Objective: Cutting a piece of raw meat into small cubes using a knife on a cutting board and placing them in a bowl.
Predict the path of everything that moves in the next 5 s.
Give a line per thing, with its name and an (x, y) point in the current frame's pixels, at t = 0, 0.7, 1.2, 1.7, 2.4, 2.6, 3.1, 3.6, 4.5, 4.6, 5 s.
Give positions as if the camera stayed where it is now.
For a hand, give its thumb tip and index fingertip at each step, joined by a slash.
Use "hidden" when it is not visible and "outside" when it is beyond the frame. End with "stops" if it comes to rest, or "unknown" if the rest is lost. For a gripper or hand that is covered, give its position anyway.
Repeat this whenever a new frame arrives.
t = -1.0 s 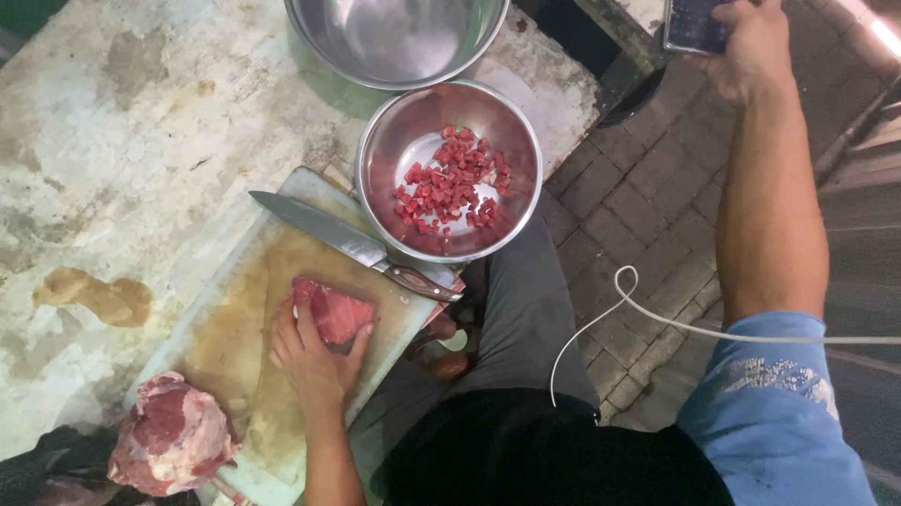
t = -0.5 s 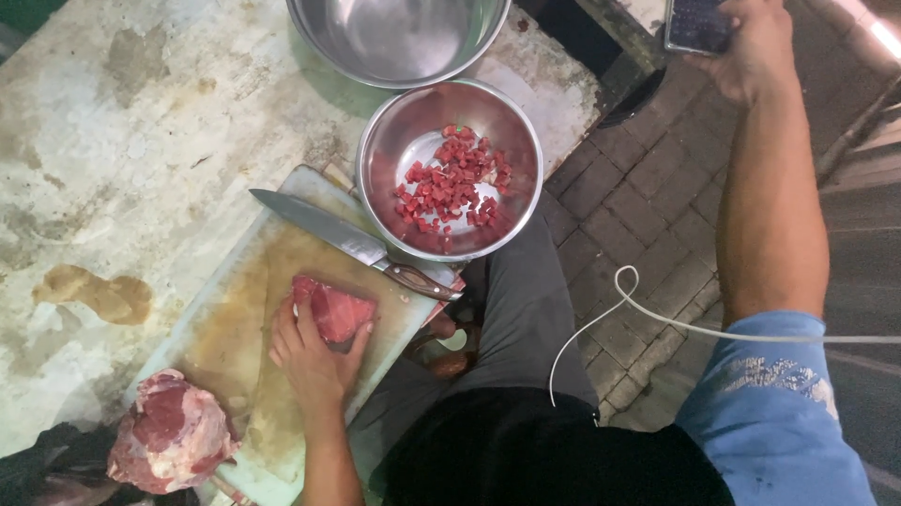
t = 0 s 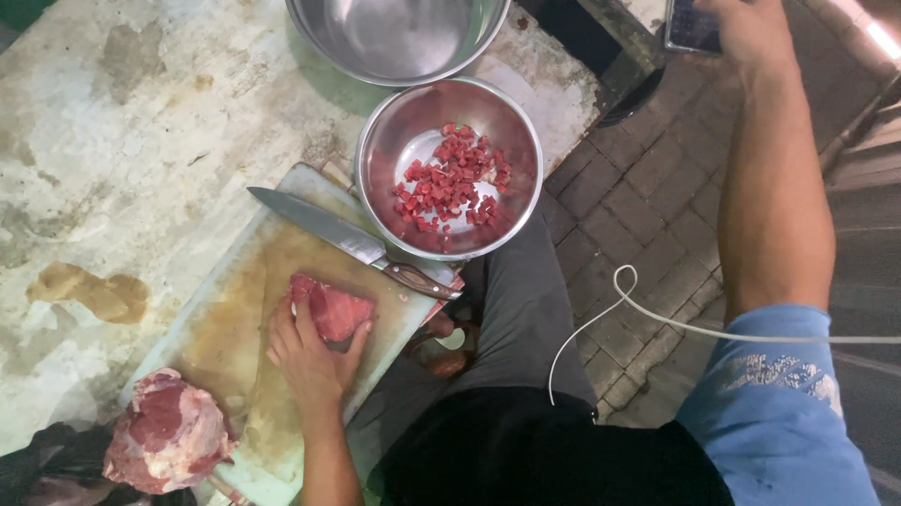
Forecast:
right hand: (701, 4)/outside (717, 27)/(721, 8) (727, 25)/outside (715, 30)/outside (703, 20)/outside (706, 20)/outside (712, 34)/outside (716, 28)/outside (703, 2)/outside (695, 4)/outside (717, 36)/outside

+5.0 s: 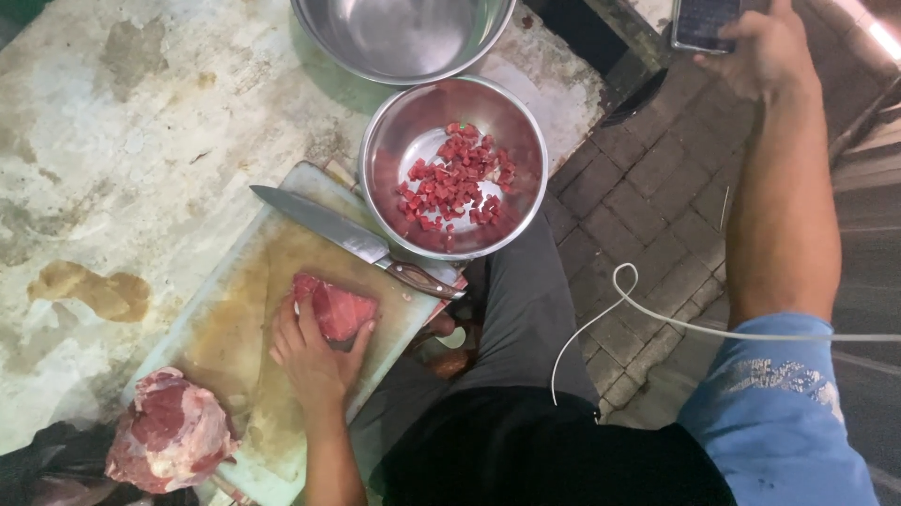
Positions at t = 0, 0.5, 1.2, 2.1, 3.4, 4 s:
dark smartphone: (705, 22) (705, 23) (706, 23) (706, 20) outside outside
right hand: (724, 36)/outside (729, 23)/(744, 8) outside (730, 46)/outside (716, 38)/(747, 5) (723, 14)/(741, 5)

